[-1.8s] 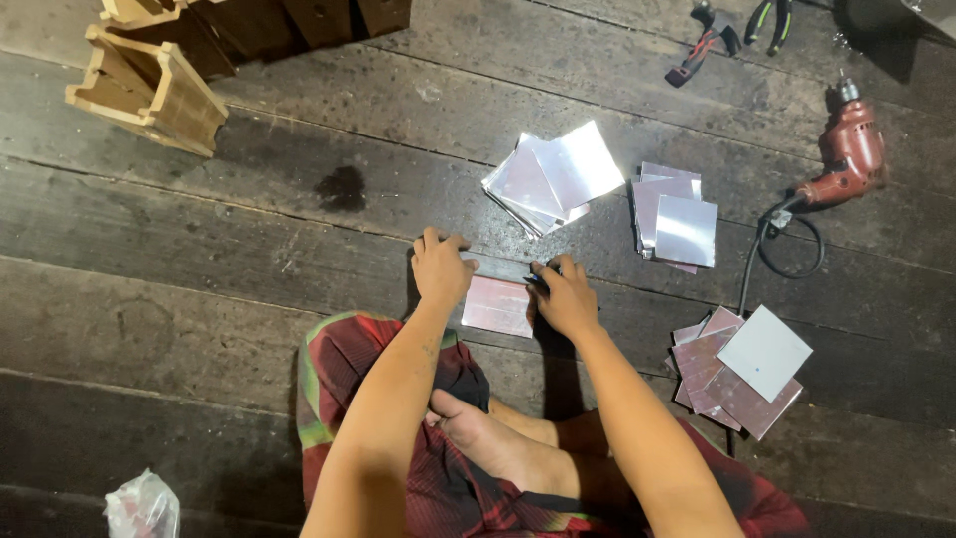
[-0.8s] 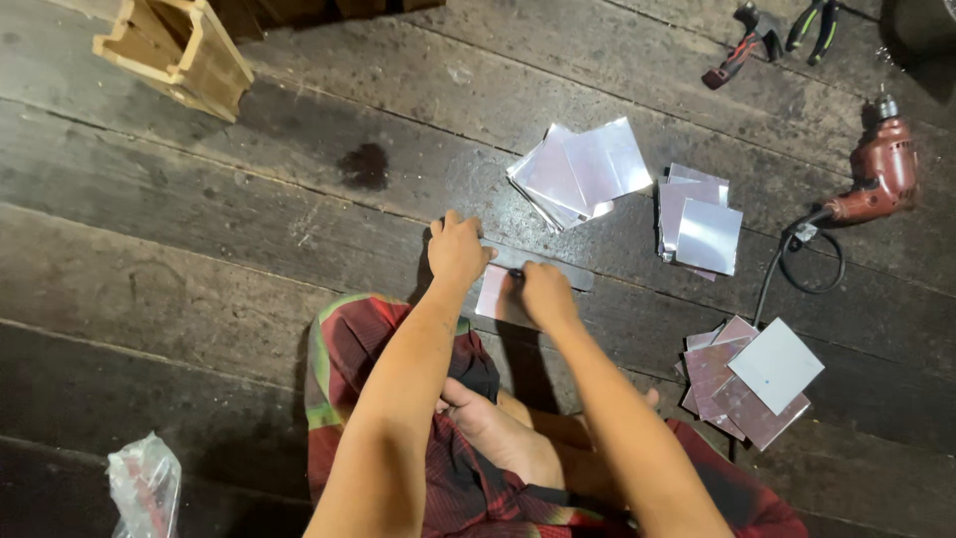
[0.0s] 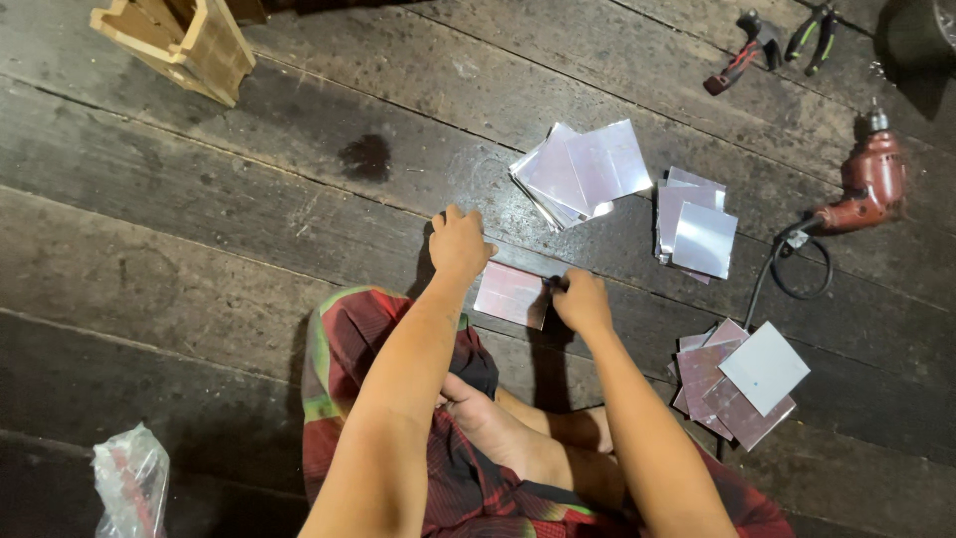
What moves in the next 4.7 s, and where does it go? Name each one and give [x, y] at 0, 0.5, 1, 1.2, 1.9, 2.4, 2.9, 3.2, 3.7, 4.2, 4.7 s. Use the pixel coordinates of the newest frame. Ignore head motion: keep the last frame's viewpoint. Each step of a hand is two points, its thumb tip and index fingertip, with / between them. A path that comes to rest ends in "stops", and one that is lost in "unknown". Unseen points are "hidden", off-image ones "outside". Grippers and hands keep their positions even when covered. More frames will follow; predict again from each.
steel ruler: [524, 260] [521, 256] [526, 260] [524, 257] [524, 257] [529, 259] [531, 268] [626, 302] [697, 311] [683, 306] [662, 302]
blue and black utility knife: [557, 282] [517, 267] [561, 286] [519, 266] [501, 261] [577, 289] [591, 293] [656, 349] [700, 372] [687, 370] [669, 362]
shiny pinkish square sheet: [512, 288] [512, 288] [512, 288] [512, 288] [512, 288] [512, 288] [512, 288] [521, 293] [522, 320] [525, 307] [523, 294]
left hand: [490, 249]/[476, 232] [489, 250]/[475, 233] [489, 250]/[474, 230] [490, 250]/[476, 230] [489, 249]/[473, 228] [487, 246]/[471, 225] [502, 259]/[488, 222] [512, 310]/[515, 240] [515, 328]/[502, 263] [522, 356]/[524, 289] [536, 323]/[511, 262]
right hand: [560, 290]/[562, 290] [514, 276]/[522, 274] [567, 291]/[567, 293] [525, 276]/[527, 274] [502, 275]/[506, 263] [579, 297]/[581, 289] [585, 312]/[598, 285] [635, 359]/[658, 344] [673, 360]/[682, 367] [662, 358]/[671, 363] [643, 357]/[655, 356]

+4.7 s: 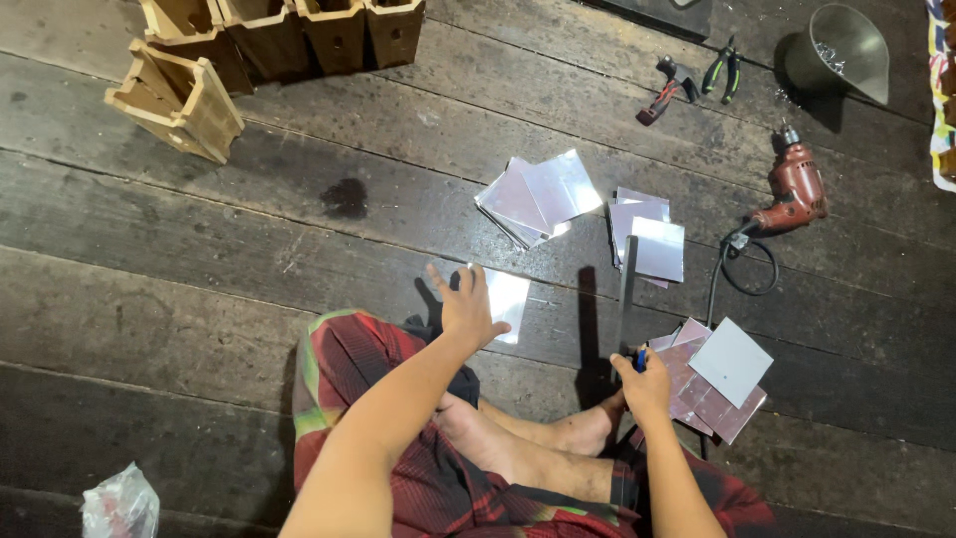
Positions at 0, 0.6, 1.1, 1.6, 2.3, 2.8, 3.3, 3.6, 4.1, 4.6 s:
steel ruler: [626, 303] [551, 289] [505, 286] [495, 277] stops
blue and black utility knife: [641, 359] [589, 322] [541, 300] [537, 285] [533, 284] [531, 286] [491, 295] [497, 292] stops
left hand: [508, 328]/[481, 275] [481, 306]/[468, 267] [486, 307]/[471, 267] [490, 307]/[465, 262] [460, 274]/[457, 261] [472, 266]/[466, 261] [470, 264]/[457, 240] [470, 260]/[459, 245] [464, 260]/[462, 252] [468, 261]/[461, 252]
right hand: [616, 357]/[628, 356] [571, 331]/[586, 314] [539, 310]/[534, 290] [531, 294]/[530, 279] [530, 293]/[528, 276] [527, 293]/[528, 272] [491, 302]/[493, 299] [501, 298]/[500, 296] [506, 282]/[504, 294] [507, 279]/[501, 291]

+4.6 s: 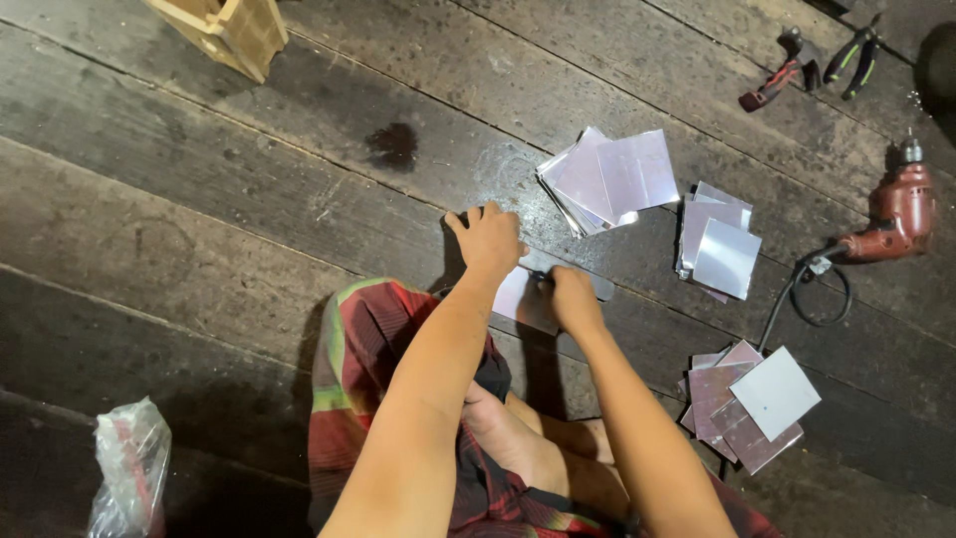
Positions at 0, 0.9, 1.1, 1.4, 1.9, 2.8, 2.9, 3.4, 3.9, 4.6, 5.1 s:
steel ruler: [545, 263] [549, 263] [553, 263] [548, 264] [552, 263] [540, 239] stops
blue and black utility knife: [544, 281] [567, 290] [525, 266] [575, 291] [524, 267] [590, 332] [587, 322] [572, 303] [638, 347] [735, 445] [608, 327]
shiny pinkish square sheet: [521, 293] [521, 293] [521, 293] [521, 293] [521, 293] [521, 293] [521, 293] [538, 293] [580, 314] [739, 399] [739, 405]
shiny pinkish square sheet: [636, 172] [636, 172] [636, 172] [636, 172] [636, 172] [636, 172] [636, 172] [636, 172] [636, 172] [639, 176] [616, 152]
left hand: [518, 248]/[512, 236] [520, 248]/[510, 232] [517, 246]/[511, 234] [518, 247]/[511, 232] [514, 245]/[509, 231] [505, 246]/[500, 219] [502, 241]/[495, 216] [525, 304]/[506, 252] [563, 297]/[555, 273] [636, 201]/[639, 125] [610, 118]/[620, 70]
right hand: [560, 277]/[549, 288] [566, 295]/[572, 297] [525, 279]/[527, 276] [574, 299]/[581, 299] [526, 287]/[530, 270] [568, 341]/[595, 325] [561, 334]/[596, 310] [543, 314]/[587, 279] [605, 344]/[620, 332] [713, 424]/[735, 427] [597, 328]/[614, 311]

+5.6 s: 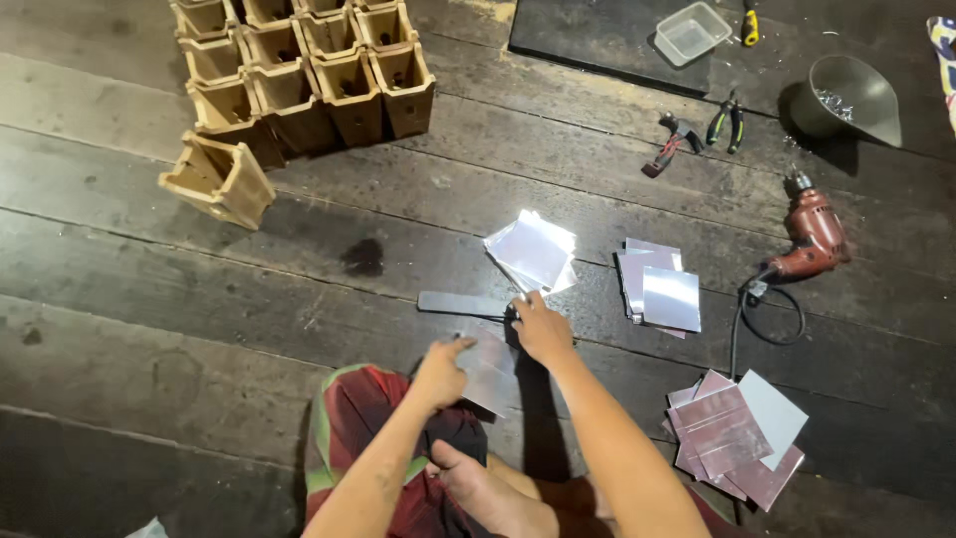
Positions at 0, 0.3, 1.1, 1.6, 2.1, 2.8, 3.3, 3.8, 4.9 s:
steel ruler: [475, 305] [483, 307] [506, 336] [500, 331] [496, 330] [505, 330] [501, 326] [498, 326] [508, 330]
blue and black utility knife: [515, 312] [518, 313] [548, 352] [539, 338] [538, 343] [481, 339] [495, 339] [537, 349] [476, 334]
shiny pinkish square sheet: [484, 369] [494, 369] [503, 359] [501, 359] [483, 356] stops
left hand: [456, 370]/[477, 340] [485, 389]/[478, 348] [489, 365]/[466, 324] [489, 364]/[471, 317] [466, 322]/[464, 314] stops
right hand: [514, 324]/[514, 304] [518, 325]/[518, 306] [549, 367]/[539, 346] [534, 352]/[526, 335] [533, 354]/[525, 335] [493, 346]/[488, 340] [502, 338]/[502, 345] [545, 354]/[543, 358] [476, 341]/[481, 340]

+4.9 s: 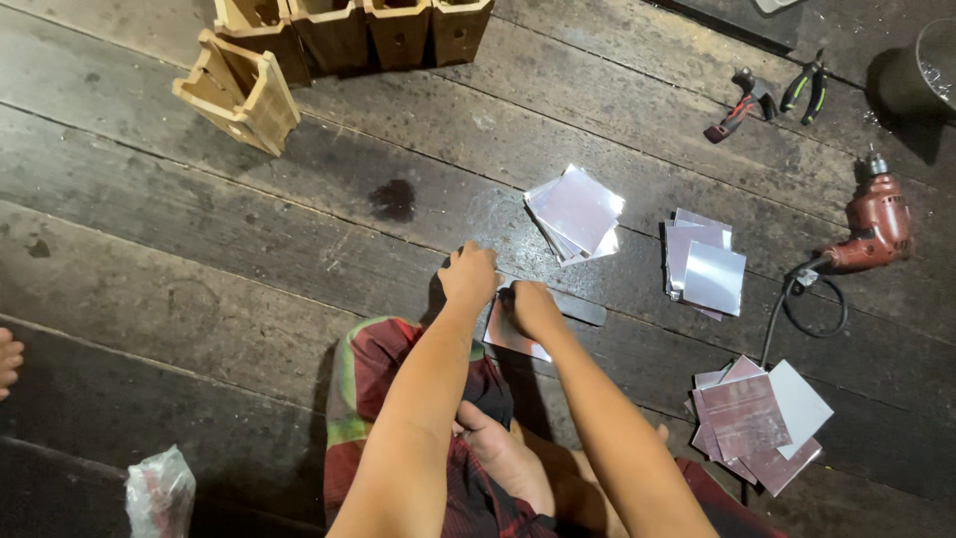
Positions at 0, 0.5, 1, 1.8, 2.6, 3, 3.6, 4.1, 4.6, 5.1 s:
steel ruler: [550, 299] [539, 297] [547, 293] [639, 327] [636, 328] [627, 328] [574, 325] [538, 300] [534, 294] [534, 294]
blue and black utility knife: [508, 296] [585, 323] [589, 320] [652, 362] [652, 361] [644, 360] [595, 340] [570, 316] [571, 307] [571, 306]
shiny pinkish square sheet: [509, 324] [509, 324] [528, 329] [531, 330] [529, 319] [533, 331] [538, 325] [532, 325] [531, 326] [524, 323]
left hand: [496, 277]/[494, 267] [495, 277]/[491, 269] [523, 306]/[516, 267] [521, 368]/[526, 288] [495, 315]/[494, 288] [525, 374]/[525, 315] [518, 358]/[517, 295] [514, 358]/[508, 290] [518, 355]/[506, 284] [505, 290]/[502, 277]
right hand: [508, 303]/[512, 302] [585, 328]/[586, 324] [583, 335]/[591, 315] [631, 364]/[650, 349] [629, 359]/[652, 352] [622, 359]/[645, 350] [588, 352]/[592, 331] [570, 328]/[566, 309] [567, 317]/[565, 298] [566, 316]/[564, 298]

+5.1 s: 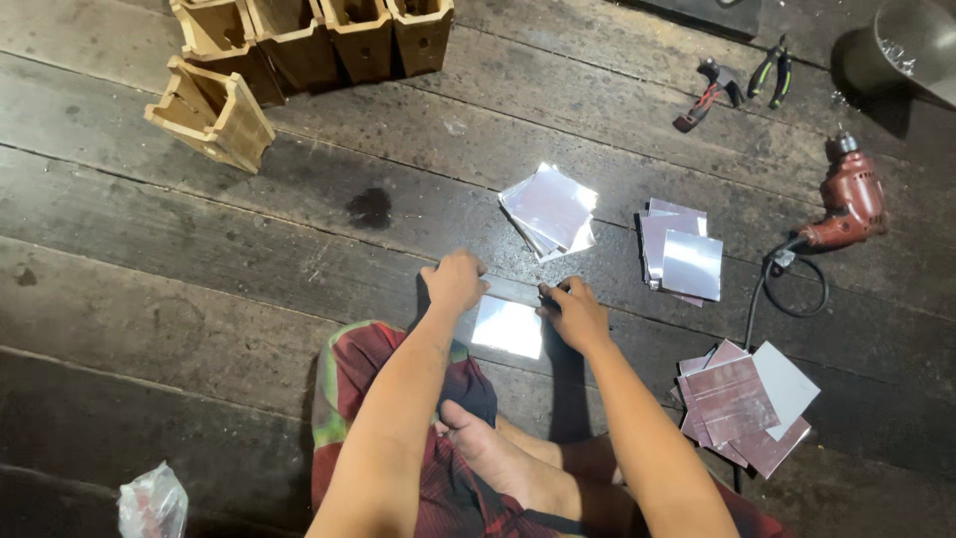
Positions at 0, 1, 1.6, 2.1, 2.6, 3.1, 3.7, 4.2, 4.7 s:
steel ruler: [512, 290] [528, 293] [525, 291] [530, 291] [527, 292] [542, 296] [520, 287] [523, 291] [541, 293]
blue and black utility knife: [550, 299] [529, 312] [535, 306] [502, 291] [562, 312] [498, 290] [513, 299] [572, 315] [589, 307]
right hand: [545, 309]/[542, 293] [536, 325]/[532, 312] [541, 308]/[536, 313] [517, 294]/[510, 306] [568, 316]/[565, 318] [508, 297]/[499, 300] [519, 311]/[517, 300] [570, 321]/[572, 316] [583, 324]/[593, 301]

